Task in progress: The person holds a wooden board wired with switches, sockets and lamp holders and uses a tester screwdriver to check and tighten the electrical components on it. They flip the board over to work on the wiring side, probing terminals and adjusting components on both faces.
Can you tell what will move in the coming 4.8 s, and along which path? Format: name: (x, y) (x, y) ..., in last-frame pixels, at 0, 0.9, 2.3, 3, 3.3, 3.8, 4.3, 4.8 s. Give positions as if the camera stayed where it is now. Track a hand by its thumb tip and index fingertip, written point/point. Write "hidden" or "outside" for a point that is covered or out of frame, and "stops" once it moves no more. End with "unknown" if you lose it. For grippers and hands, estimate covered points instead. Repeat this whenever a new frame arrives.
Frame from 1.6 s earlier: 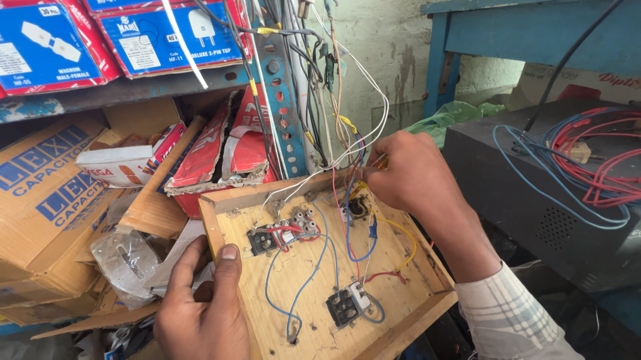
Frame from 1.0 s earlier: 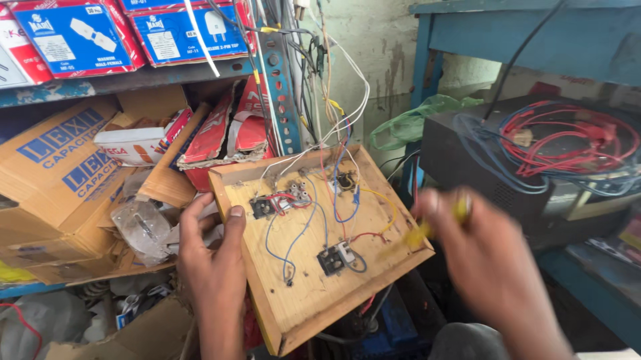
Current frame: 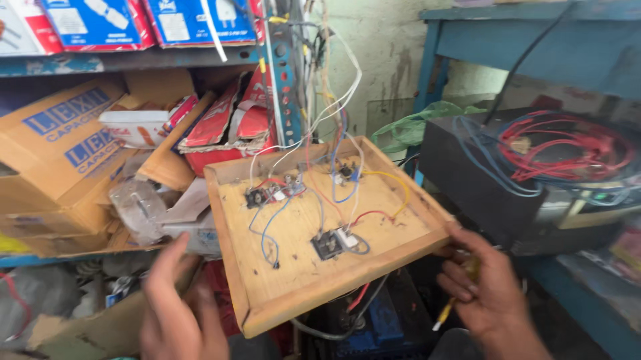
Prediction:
wooden switchboard with sockets and lamp holders: (325, 225) (315, 116) (315, 162) (317, 138) (312, 186) (344, 193) (371, 195) (372, 142)
yellow tester screwdriver: (461, 285) (448, 198) (431, 234) (396, 218) (401, 222) (440, 244) (470, 263) (580, 330)
white electrical plug: hidden hidden (402, 213) hidden hidden hidden hidden (492, 269)
left hand: (213, 266)/(178, 234) (197, 144)/(195, 113) (114, 207)/(152, 168) (375, 65)/outside (346, 117)/(289, 42) (399, 148)/(341, 85) (415, 168)/(367, 94) (409, 73)/outside
right hand: (458, 230)/(449, 238) (417, 176)/(419, 166) (388, 219)/(415, 220) (363, 204)/(396, 189) (372, 215)/(398, 193) (399, 228)/(426, 209) (417, 244)/(456, 228) (483, 295)/(517, 275)

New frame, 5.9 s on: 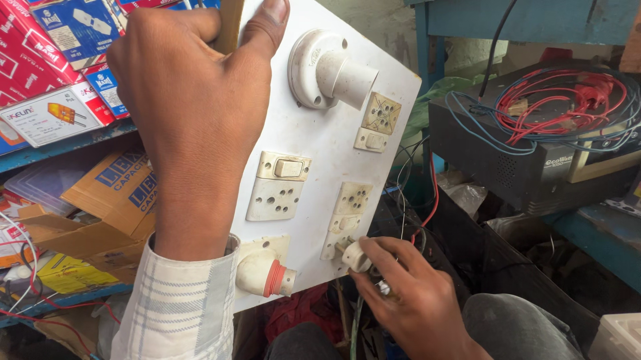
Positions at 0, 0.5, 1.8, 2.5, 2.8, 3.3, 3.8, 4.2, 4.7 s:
wooden switchboard with sockets and lamp holders: (311, 160) (319, 160) (310, 151) (314, 156) (311, 135) (337, 169) (412, 184) (373, 214) (385, 214)
yellow tester screwdriver: (384, 289) (372, 279) (415, 248) (412, 250) (509, 272) hidden hidden hidden (574, 159)
white electrical plug: (356, 256) (350, 250) (367, 250) (359, 252) (341, 241) (342, 247) hidden hidden hidden
left hand: (279, 5)/(217, 78) (295, 10)/(249, 69) outside/(225, 22) outside/(226, 41) outside (366, 76)/(318, 37) (477, 152)/(437, 91) (467, 196)/(450, 143) (469, 194)/(458, 160)
right hand: (356, 276)/(362, 240) (351, 271)/(354, 234) (380, 253)/(371, 217) (375, 259)/(375, 226) (454, 254)/(455, 231) (585, 318)/(574, 296) outside/(630, 302) outside/(602, 215) (510, 138)/(511, 169)

